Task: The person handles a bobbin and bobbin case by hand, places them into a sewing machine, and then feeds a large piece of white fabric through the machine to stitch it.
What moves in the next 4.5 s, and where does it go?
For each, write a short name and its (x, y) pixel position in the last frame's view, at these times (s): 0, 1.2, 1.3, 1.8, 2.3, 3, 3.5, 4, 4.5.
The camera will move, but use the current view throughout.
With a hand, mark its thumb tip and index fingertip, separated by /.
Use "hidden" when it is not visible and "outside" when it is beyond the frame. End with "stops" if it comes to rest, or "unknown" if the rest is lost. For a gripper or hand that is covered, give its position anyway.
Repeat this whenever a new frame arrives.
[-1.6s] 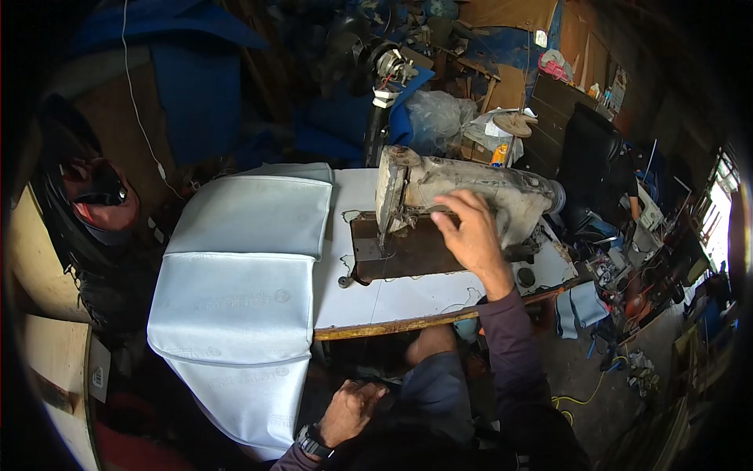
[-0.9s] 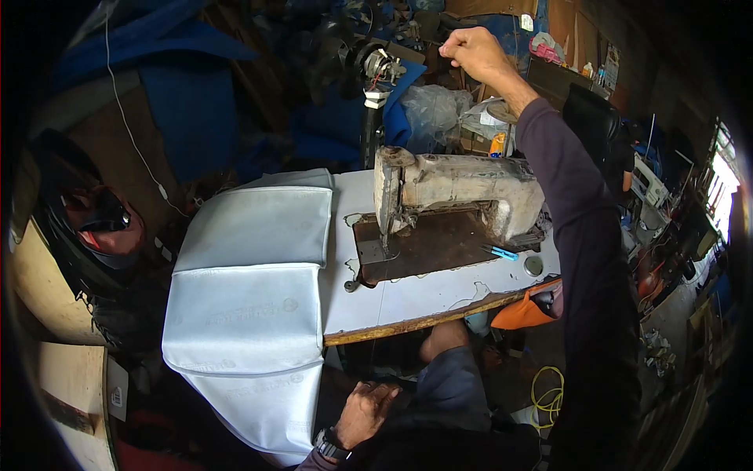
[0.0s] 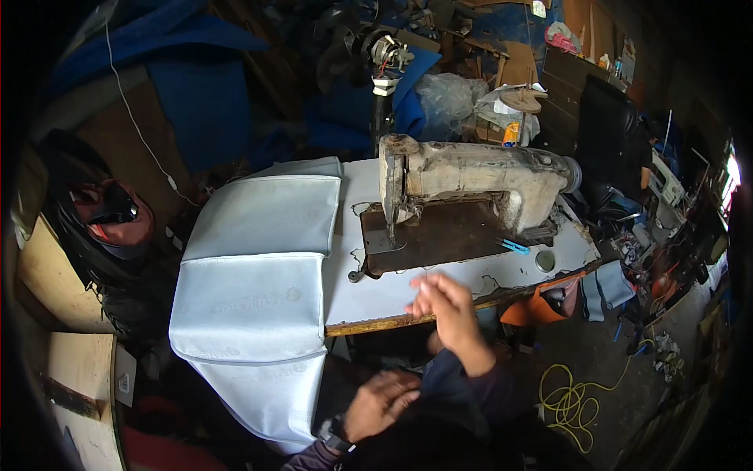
thin dark sewing thread: hidden hidden hidden (384, 247) (403, 269) (396, 289) (403, 282) (421, 264) (409, 265)
left hand: (416, 397)/(415, 385) (395, 210)/(399, 222) (392, 211)/(396, 221) (361, 218)/(372, 229) (387, 272)/(381, 273) (377, 224)/(373, 224) (423, 318)/(421, 314) (480, 436)/(497, 411) (450, 450)/(471, 424)
right hand: (424, 285)/(410, 286) (408, 198)/(407, 192) (404, 195)/(404, 189) (403, 198)/(400, 192) (427, 268)/(419, 257) (424, 264)/(418, 247) (420, 271)/(407, 269) (564, 425)/(565, 419) (565, 407)/(569, 403)

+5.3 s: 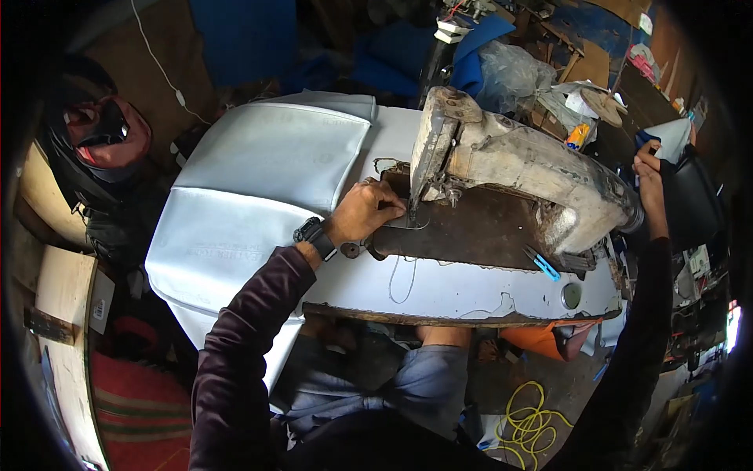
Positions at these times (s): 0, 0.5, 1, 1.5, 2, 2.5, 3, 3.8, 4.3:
right hand: (635, 159)/(631, 169) (641, 205)/(639, 196) (484, 241)/(484, 237) (417, 220)/(419, 214) (430, 232)/(434, 229) (452, 277)/(457, 273) stops

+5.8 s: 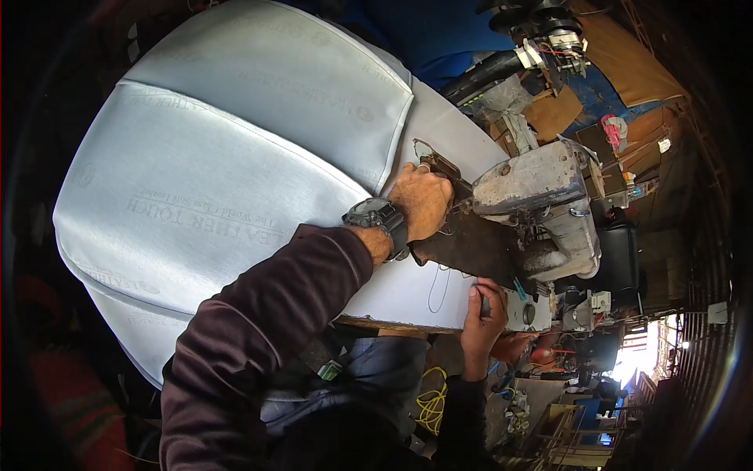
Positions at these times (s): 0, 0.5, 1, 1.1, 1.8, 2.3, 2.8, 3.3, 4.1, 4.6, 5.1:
right hand: (474, 291)/(477, 288) (474, 291)/(477, 288) (474, 291)/(477, 287) (473, 291)/(477, 287) (452, 226)/(452, 219) (461, 222)/(457, 214) (462, 228)/(454, 214) (461, 228)/(455, 215) (462, 228)/(455, 215) (458, 224)/(454, 216) (456, 222)/(453, 219)

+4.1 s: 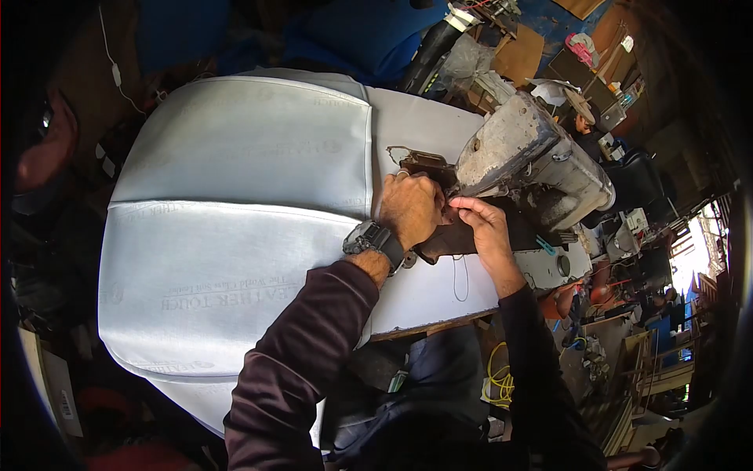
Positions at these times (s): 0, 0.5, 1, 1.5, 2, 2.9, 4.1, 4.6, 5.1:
thin dark sewing thread: (461, 278) (460, 279) (456, 280) (458, 280) (460, 279) (461, 280) (459, 280) (456, 281) (425, 248)
right hand: (462, 212)/(451, 203) (456, 210)/(450, 204) (454, 209)/(450, 207) (457, 209)/(453, 207) (457, 209)/(453, 207) (456, 209)/(453, 205) (455, 209)/(452, 204) (450, 205)/(449, 201) (549, 229)/(546, 225)

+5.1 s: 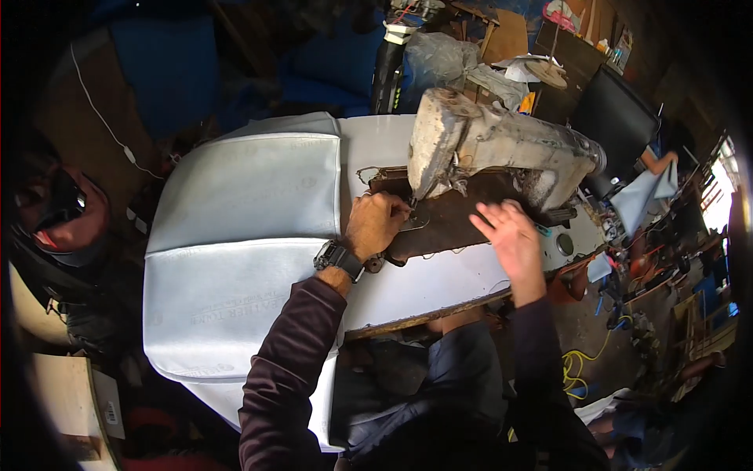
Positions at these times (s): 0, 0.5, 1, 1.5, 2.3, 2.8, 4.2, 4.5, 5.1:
small metal bobbin case with bobbin: (373, 265) (373, 265) (376, 265) (439, 313) (453, 365) (454, 369) hidden hidden hidden
thin dark sewing thread: (433, 253) (393, 246) (409, 238) stops
left hand: (405, 216)/(404, 210) (407, 219)/(405, 211) (380, 267)/(374, 254) (449, 323)/(434, 302) (451, 376)/(448, 367) (460, 379)/(460, 370) unknown
right hand: (515, 210)/(509, 207) (549, 295)/(548, 299) (570, 310)/(570, 310) (555, 327)/(562, 306) (463, 370)/(467, 353) (458, 377)/(460, 369) (488, 254)/(493, 237) stops

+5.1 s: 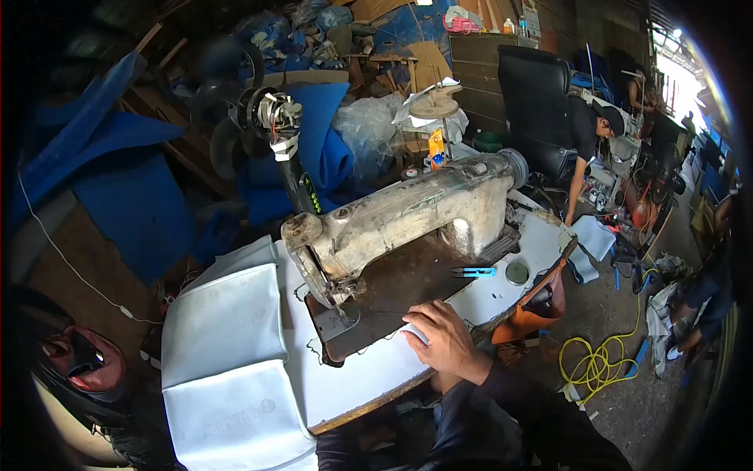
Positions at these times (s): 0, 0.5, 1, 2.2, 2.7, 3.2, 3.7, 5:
thin dark sewing thread: (379, 311) (379, 311) (379, 311) (379, 311) (372, 311) (365, 311) hidden (391, 347)
right hand: (408, 335)/(409, 318) (410, 334)/(410, 321) (410, 335)/(412, 325) (407, 331)/(408, 320) (404, 332)/(405, 322) (359, 322)/(361, 320) (495, 162)/(491, 163) (514, 119)/(518, 136)

